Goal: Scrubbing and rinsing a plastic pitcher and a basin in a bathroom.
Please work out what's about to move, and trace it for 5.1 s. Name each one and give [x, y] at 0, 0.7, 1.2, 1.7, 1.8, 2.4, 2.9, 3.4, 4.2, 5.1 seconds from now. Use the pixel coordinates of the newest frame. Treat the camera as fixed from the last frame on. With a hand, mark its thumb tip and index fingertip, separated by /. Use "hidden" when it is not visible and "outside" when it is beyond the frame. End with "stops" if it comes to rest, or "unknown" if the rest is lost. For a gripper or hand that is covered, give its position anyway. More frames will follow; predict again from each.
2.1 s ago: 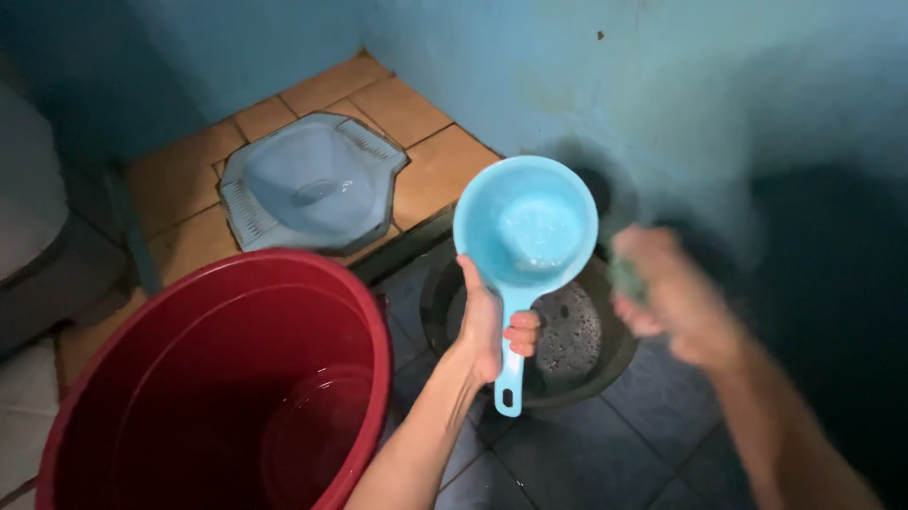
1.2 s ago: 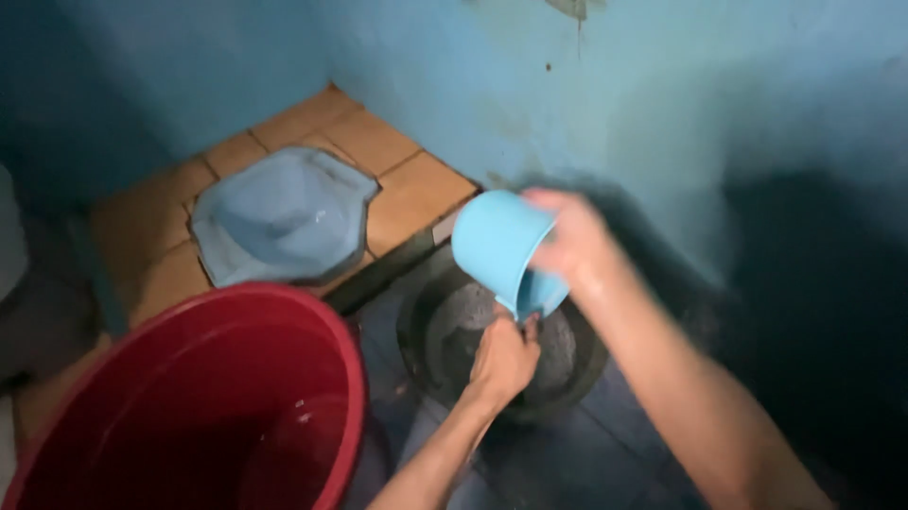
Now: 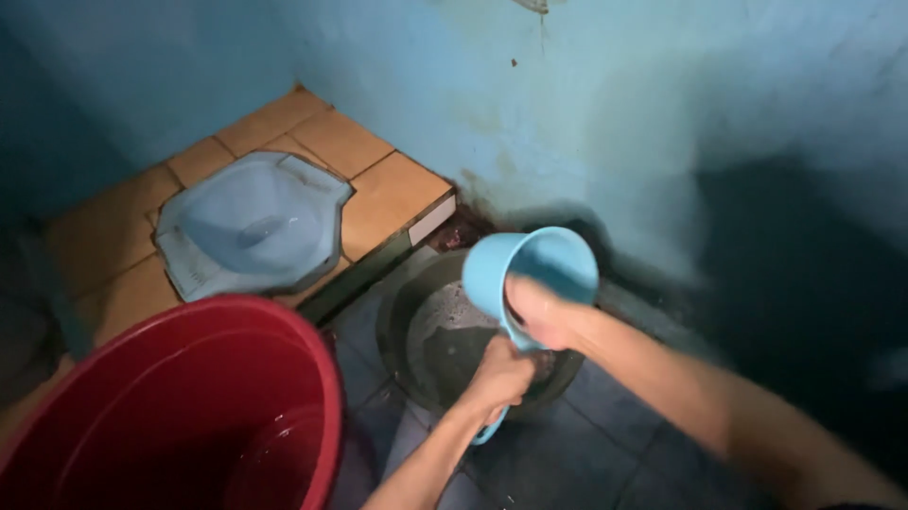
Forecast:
light blue plastic dipper: [528, 280] [532, 254] [510, 255] [522, 263] [523, 261] [520, 252] [470, 235] [430, 233] [459, 240] [470, 234]
green scouring sponge: hidden hidden hidden hidden hidden hidden [495, 279] [496, 269] [522, 269] [545, 255]
left hand: [544, 356]/[545, 353] [540, 309]/[538, 328] [511, 311]/[519, 340] [519, 319]/[523, 350] [523, 318]/[525, 346] [485, 307]/[509, 325] [441, 271]/[497, 264] [461, 258]/[493, 257] [458, 282]/[449, 260] [462, 276]/[450, 255]
right hand: [547, 327]/[552, 312] [520, 255]/[523, 246] [484, 279]/[489, 274] [506, 279]/[499, 273] [514, 267]/[509, 257] [479, 293]/[485, 293] [469, 320]/[467, 274] [490, 284]/[495, 251] [497, 265]/[507, 269] [540, 227]/[543, 256]

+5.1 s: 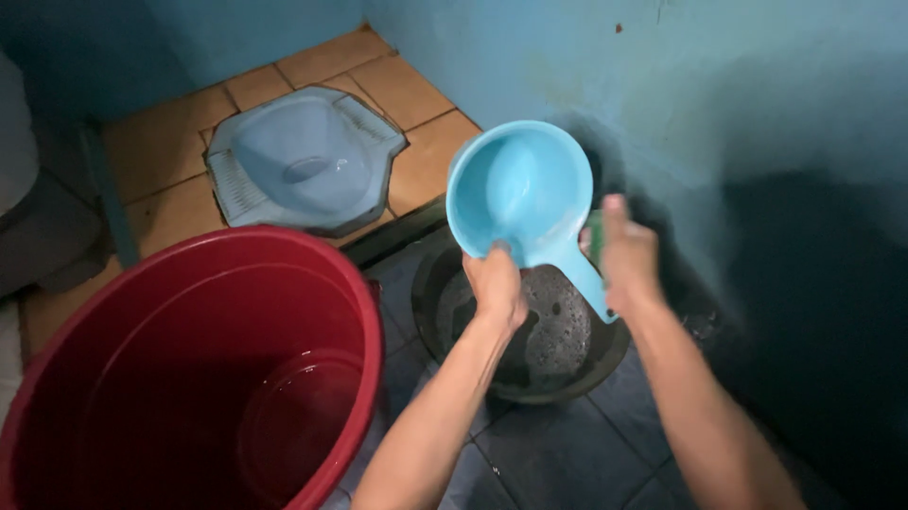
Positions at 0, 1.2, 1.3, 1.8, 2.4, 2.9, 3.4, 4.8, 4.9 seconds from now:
light blue plastic dipper: [522, 203] [519, 212] [519, 218] [526, 169] [544, 203] [566, 192] [558, 260] [585, 222] [589, 215]
green scouring sponge: [596, 238] [614, 310] [614, 313] [536, 301] [608, 214] [569, 253] [575, 265] [575, 251] [600, 236]
left hand: [506, 245]/[497, 221] [505, 253]/[504, 242] [506, 256]/[506, 241] [494, 221]/[530, 228] [500, 226]/[521, 261] [519, 227]/[589, 246] [556, 258]/[551, 279] [541, 236]/[561, 252] [541, 231]/[557, 251]
right hand: [599, 208]/[592, 239] [594, 337]/[567, 316] [590, 345]/[563, 320] [547, 316]/[561, 311] [616, 210]/[639, 179] [552, 259]/[576, 249] [562, 263]/[584, 242] [569, 301]/[549, 275] [581, 280]/[570, 256]

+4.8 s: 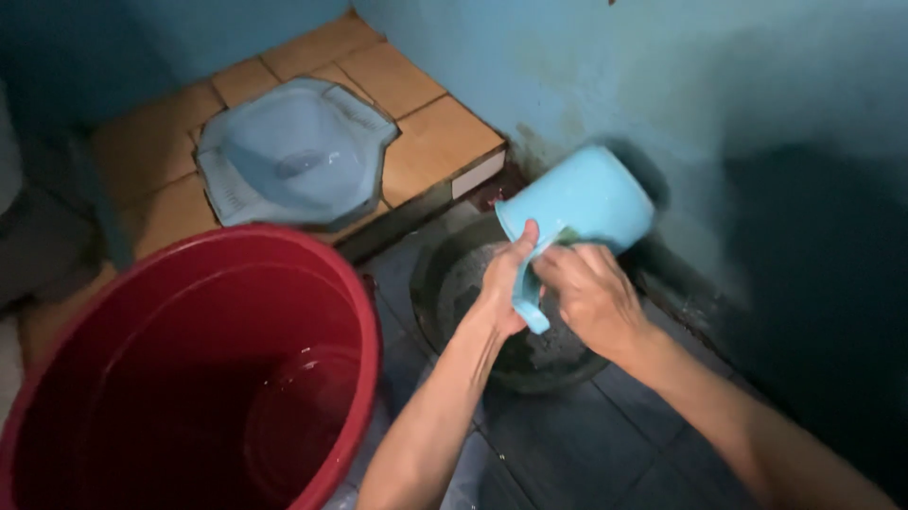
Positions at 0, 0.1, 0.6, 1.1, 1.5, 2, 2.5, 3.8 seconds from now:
light blue plastic dipper: [576, 208] [580, 201] [590, 202] [592, 199] [593, 196] [629, 185] [637, 206] [585, 199]
green scouring sponge: [565, 238] [590, 222] [590, 220] hidden hidden hidden [472, 326] [572, 237]
left hand: [531, 224]/[552, 239] [531, 218]/[548, 239] [529, 222]/[559, 231] [537, 209]/[560, 227] [531, 208]/[565, 222] [532, 216]/[558, 229] [550, 211]/[580, 228] [547, 210]/[570, 217]
right hand: [561, 289]/[539, 264] [572, 267]/[560, 244] [580, 275]/[561, 250] [562, 276]/[544, 246] [562, 277]/[535, 253] [516, 299]/[501, 281] [484, 328]/[468, 310] [568, 299]/[541, 260]

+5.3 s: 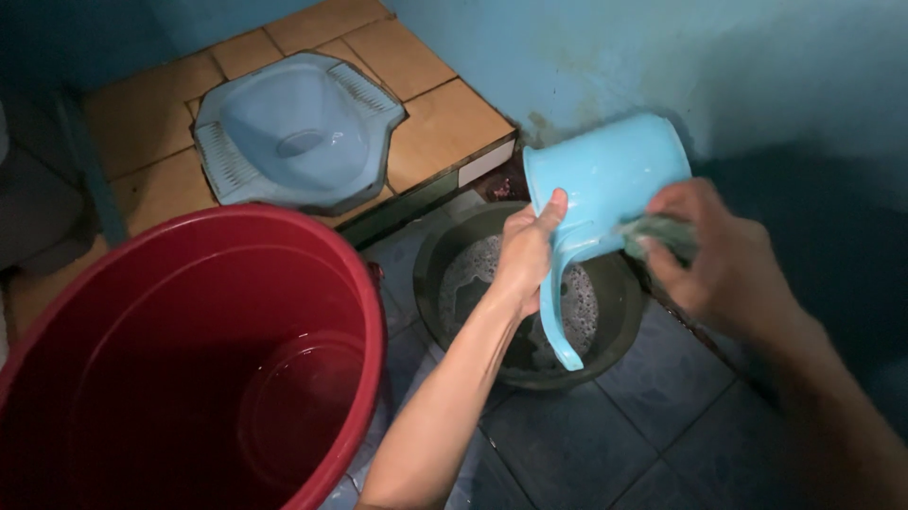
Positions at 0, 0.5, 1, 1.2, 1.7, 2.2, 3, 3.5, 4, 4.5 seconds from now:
light blue plastic dipper: [603, 187] [611, 200] [609, 191] [611, 187] [632, 172] [625, 170] [627, 141] [611, 127] [591, 123] [613, 103]
green scouring sponge: [658, 237] hidden hidden hidden hidden [577, 272] [586, 257] [600, 257] [603, 236] [621, 205]
left hand: [560, 195]/[583, 198] [568, 196]/[588, 213] [565, 193]/[587, 203] [569, 189]/[591, 199] [583, 182]/[605, 193] [568, 180]/[593, 188] [566, 163]/[596, 168] [555, 176]/[578, 166] [542, 185]/[566, 171] [552, 180]/[576, 163]
right hand: [656, 230]/[664, 198] [593, 277]/[587, 266] [580, 294]/[579, 270] [579, 295]/[578, 265] [596, 266]/[592, 238] [593, 275]/[571, 251] [597, 256]/[583, 224] [579, 248]/[581, 244] [573, 254]/[598, 237] [586, 201]/[588, 197]

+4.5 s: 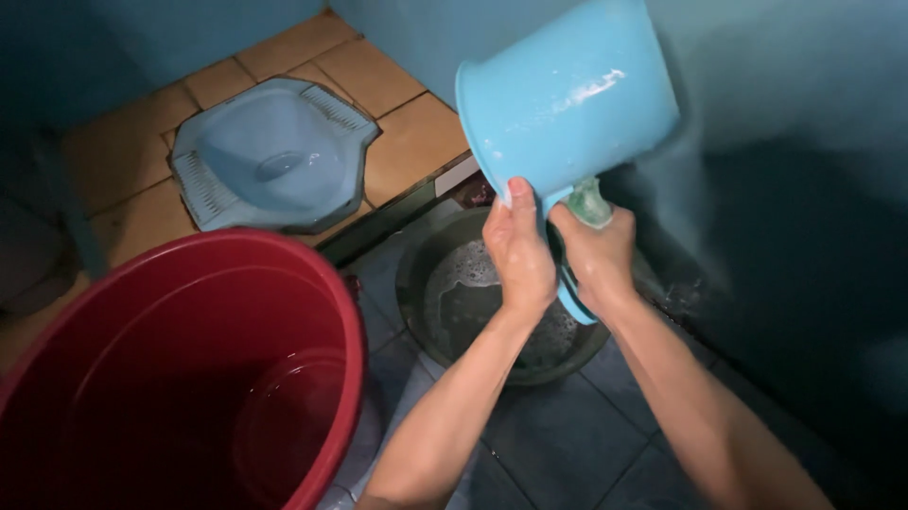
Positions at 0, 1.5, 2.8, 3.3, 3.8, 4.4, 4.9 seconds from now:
light blue plastic dipper: [567, 108] [579, 95] [607, 96] [587, 87] [602, 84] [635, 115] [650, 128]
green scouring sponge: [587, 204] [576, 192] [582, 200] [594, 194] [576, 204] [564, 261] [558, 322]
left hand: [516, 185]/[539, 168] [538, 224]/[575, 244] [540, 229]/[571, 261] [524, 211]/[558, 243] [535, 210]/[561, 247] [540, 216]/[550, 247] [544, 222]/[554, 266]
right hand: [553, 203]/[556, 199] [556, 199]/[571, 198] [550, 223]/[573, 194] [571, 208]/[575, 205] [558, 204]/[573, 199] [569, 243]/[559, 229] [560, 306]/[540, 293]

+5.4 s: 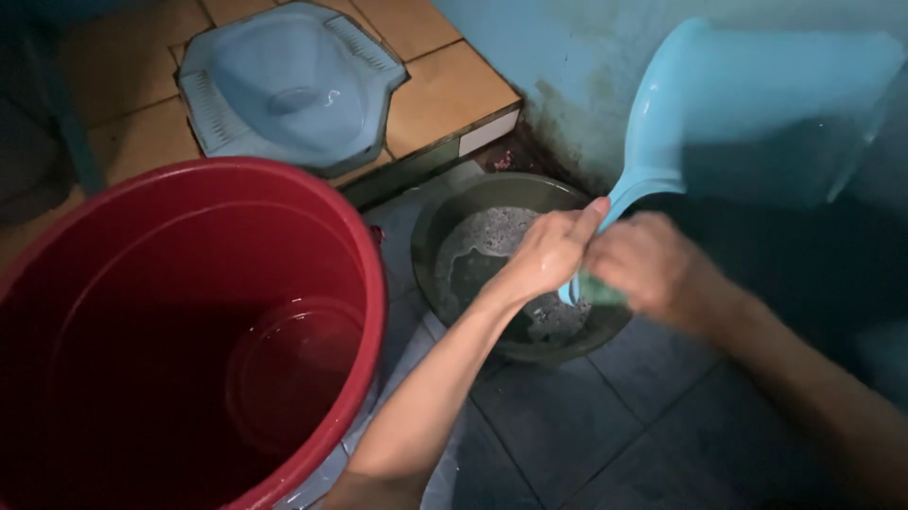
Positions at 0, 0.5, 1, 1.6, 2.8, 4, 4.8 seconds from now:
light blue plastic dipper: [746, 118] [642, 58] [522, 88] [553, 78] [616, 109] [530, 100] [543, 94]
green scouring sponge: [600, 289] [620, 249] [632, 246] [582, 249] [551, 313] [599, 295] [580, 248]
left hand: [601, 202]/[588, 249] [610, 187]/[599, 207] [551, 160]/[549, 169] [563, 157]/[561, 174] [589, 192]/[586, 195] [574, 183]/[554, 207] [578, 171]/[589, 176]
right hand: [613, 300]/[586, 275] [591, 252]/[591, 240] [609, 243]/[612, 229] [568, 258]/[577, 247] [559, 325]/[543, 296] [593, 291]/[603, 279] [569, 239]/[583, 220]

